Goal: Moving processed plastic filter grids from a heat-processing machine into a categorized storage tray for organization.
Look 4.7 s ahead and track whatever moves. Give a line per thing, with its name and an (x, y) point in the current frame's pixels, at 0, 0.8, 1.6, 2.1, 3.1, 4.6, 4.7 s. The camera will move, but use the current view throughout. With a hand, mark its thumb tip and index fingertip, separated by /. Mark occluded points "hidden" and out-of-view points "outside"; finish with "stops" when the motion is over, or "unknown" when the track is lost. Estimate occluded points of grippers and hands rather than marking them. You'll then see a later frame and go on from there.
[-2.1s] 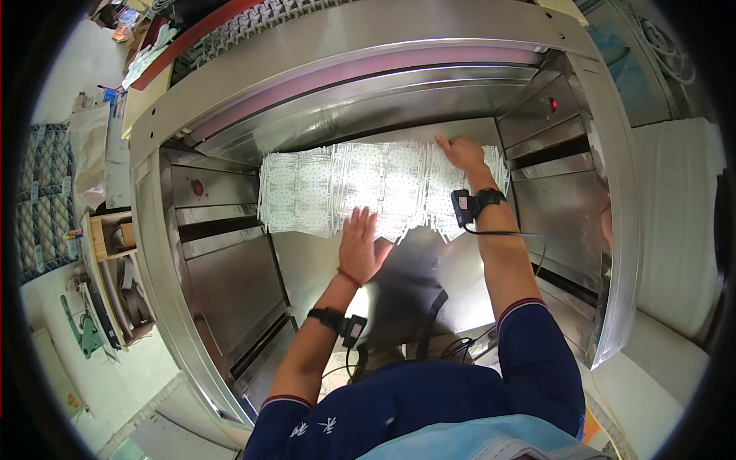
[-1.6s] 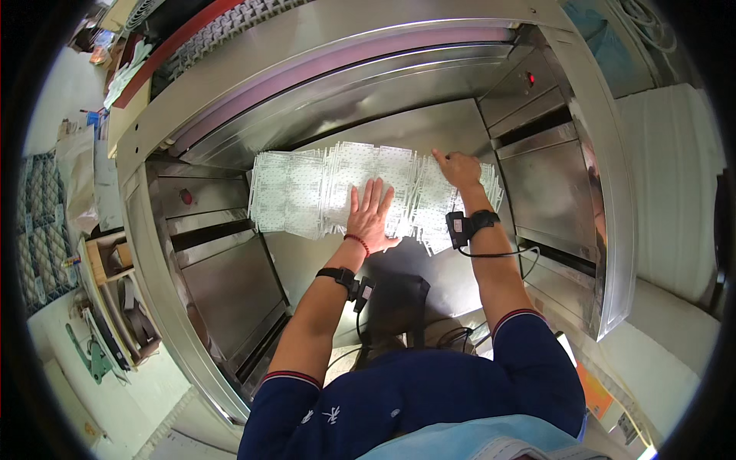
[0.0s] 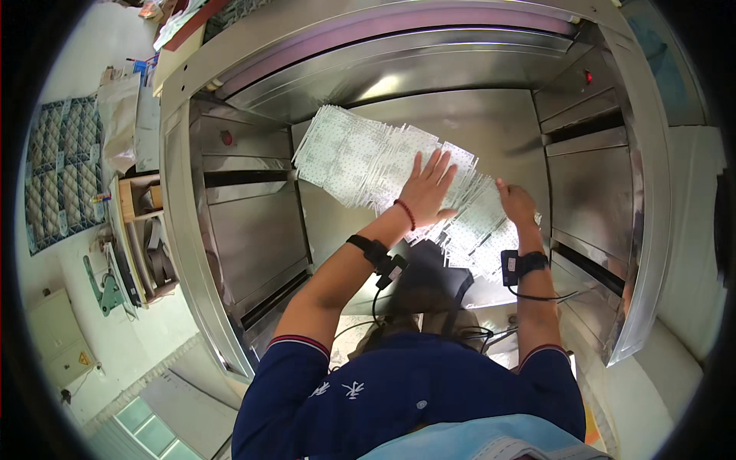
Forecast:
thick stack of white plastic grids: (489, 230) (496, 217) (492, 226) (495, 227) (505, 215) (510, 289) (509, 289)
left hand: (450, 220)/(455, 172) (490, 160)/(477, 164) (457, 170)/(458, 143) (460, 171)/(463, 143) (458, 167)/(458, 140) (506, 274)/(494, 249) (502, 272)/(489, 247)
right hand: (501, 182)/(507, 196) (508, 187)/(516, 192) (515, 246)/(517, 242) (522, 246)/(522, 242) (533, 230)/(523, 224) (525, 314)/(524, 300) (524, 316)/(523, 301)

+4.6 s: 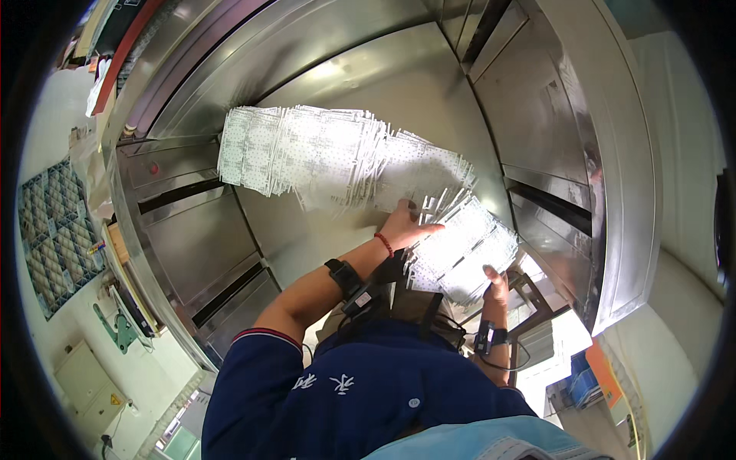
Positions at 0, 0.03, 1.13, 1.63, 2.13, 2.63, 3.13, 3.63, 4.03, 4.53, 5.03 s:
thick stack of white plastic grids: (462, 247) (461, 248) (327, 271) (329, 276) (327, 280) (326, 279) (325, 284) (329, 279) (330, 272) (342, 257) (415, 301)
left hand: (442, 231)/(428, 205) (438, 230)/(421, 204) (309, 289)/(282, 253) (311, 297)/(285, 252) (321, 296)/(301, 262) (297, 271)/(290, 255) (289, 277)/(290, 260) (311, 298)/(294, 268) (315, 278)/(300, 256) (321, 270)/(317, 242) (389, 289)/(403, 265)
right hand: (489, 274)/(489, 257) (487, 276)/(488, 259) (372, 289)/(361, 261) (370, 294)/(375, 248) (350, 309)/(367, 253) (345, 297)/(372, 259) (349, 311)/(373, 261) (361, 292)/(362, 264) (361, 285)/(362, 262) (371, 281)/(378, 248) (430, 333)/(432, 308)

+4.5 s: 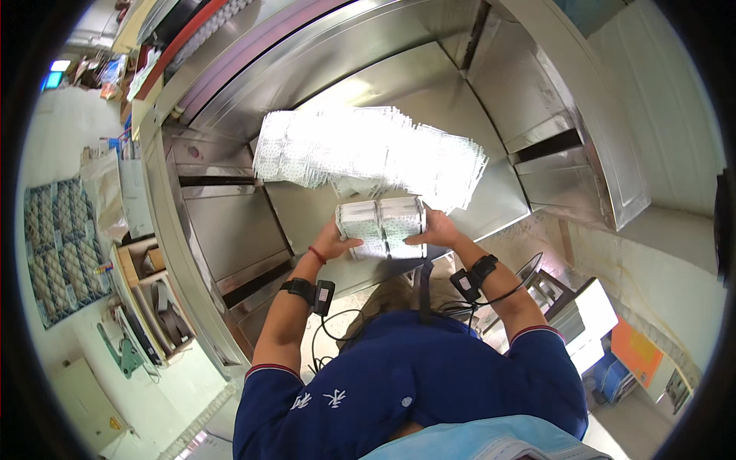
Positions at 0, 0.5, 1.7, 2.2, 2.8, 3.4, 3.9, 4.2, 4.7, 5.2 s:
thick stack of white plastic grids: (382, 227) (439, 247) (597, 384) (617, 357) (604, 344) (599, 346) (604, 352) (600, 346) (592, 343) (592, 343)
left hand: (360, 244)/(356, 218) (430, 246)/(438, 228) (616, 396)/(611, 384) (630, 366)/(629, 359) (611, 352)/(610, 346) (610, 349)/(608, 343) (611, 367)/(615, 361) (605, 365)/(610, 356) (613, 372)/(616, 367) (597, 307)/(592, 292)
right hand: (412, 243)/(415, 214) (474, 285)/(469, 269) (608, 420)/(600, 410) (607, 427)/(605, 422) (546, 452)/(544, 448) (553, 455)/(552, 451) (544, 441)/(539, 437) (539, 431)/(533, 428) (541, 431)/(536, 426) (550, 423)/(547, 417)

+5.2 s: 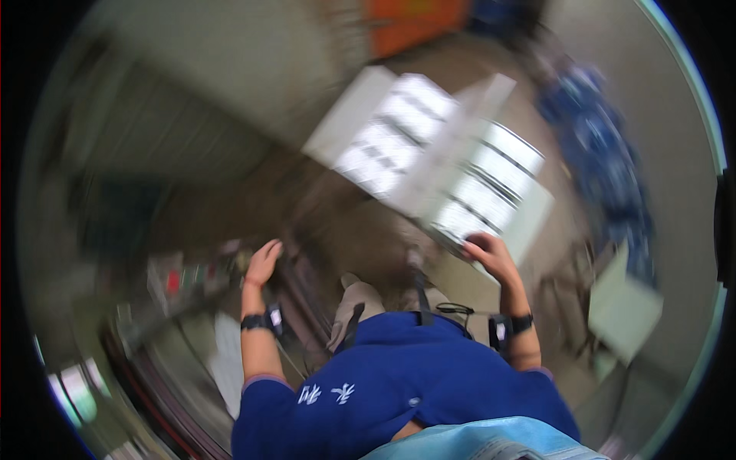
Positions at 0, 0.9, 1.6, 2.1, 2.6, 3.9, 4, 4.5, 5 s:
thin stack of white plastic grids: hidden (250, 355) (260, 344) (284, 338) (257, 359) (256, 353) (249, 353) (272, 322) (550, 188)
left hand: (283, 248)/(282, 244) (281, 394)/(284, 392) (240, 340)/(231, 339) (254, 335)/(243, 335) (233, 383)/(235, 375) (240, 370)/(233, 365) (227, 370)/(222, 361) (239, 375)/(230, 351) (249, 314)/(241, 304)
right hand: (469, 249)/(466, 247) (210, 319)/(210, 309) (272, 337)/(276, 333) (285, 343)/(288, 336) (257, 354)/(253, 350) (250, 358)/(251, 343) (238, 364)/(242, 346) (291, 389)/(283, 365) (560, 214)/(556, 205)

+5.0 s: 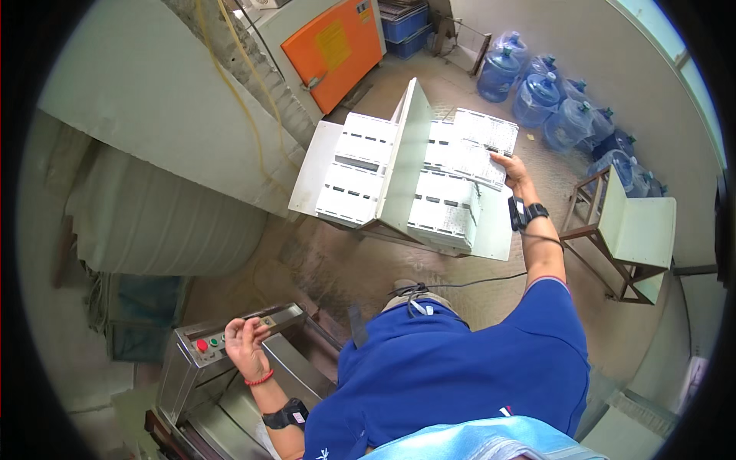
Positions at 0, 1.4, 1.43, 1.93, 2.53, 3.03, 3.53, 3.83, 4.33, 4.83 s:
left hand: (247, 328)/(241, 322) (308, 441)/(312, 438) (312, 445)/(316, 442) outside outside outside stops
right hand: (492, 159)/(488, 156) (333, 300)/(323, 285) (319, 324)/(310, 309) (298, 434)/(305, 429) (301, 440)/(302, 431) (302, 438)/(302, 428) (301, 439)/(304, 431) (296, 441)/(301, 432) (299, 449)/(298, 441) (282, 424)/(284, 414)

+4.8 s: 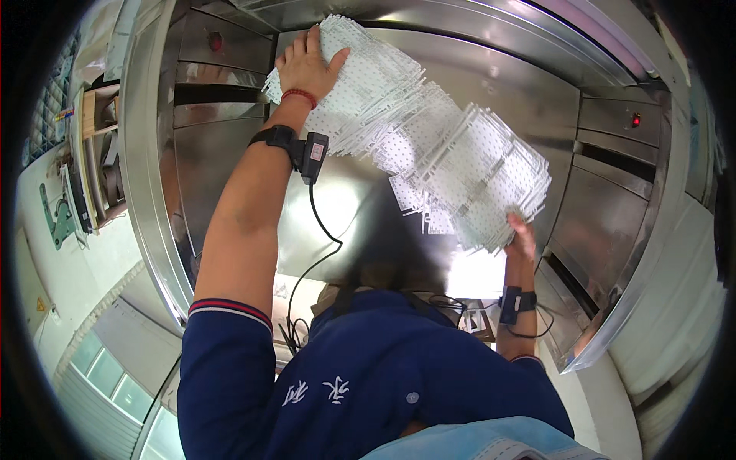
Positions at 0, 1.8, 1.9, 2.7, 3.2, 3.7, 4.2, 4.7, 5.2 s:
thick stack of white plastic grids: (483, 178) (460, 271) (460, 271) (465, 279) (465, 287) (469, 278) (513, 315) (480, 430) (428, 434)
left hand: (348, 56)/(316, 30) (435, 306)/(437, 244) (433, 305)/(438, 244) (443, 306)/(451, 260) (440, 304)/(448, 284) (465, 310)/(473, 279) (526, 388)/(535, 352) (476, 457)/(486, 444) outside/(449, 450)
right hand: (513, 220)/(510, 197) (479, 334)/(525, 283) (478, 335)/(525, 284) (487, 351)/(528, 286) (473, 328)/(513, 292) (494, 335)/(505, 307) (494, 438)/(515, 409) outside/(464, 453) (421, 457)/(426, 450)

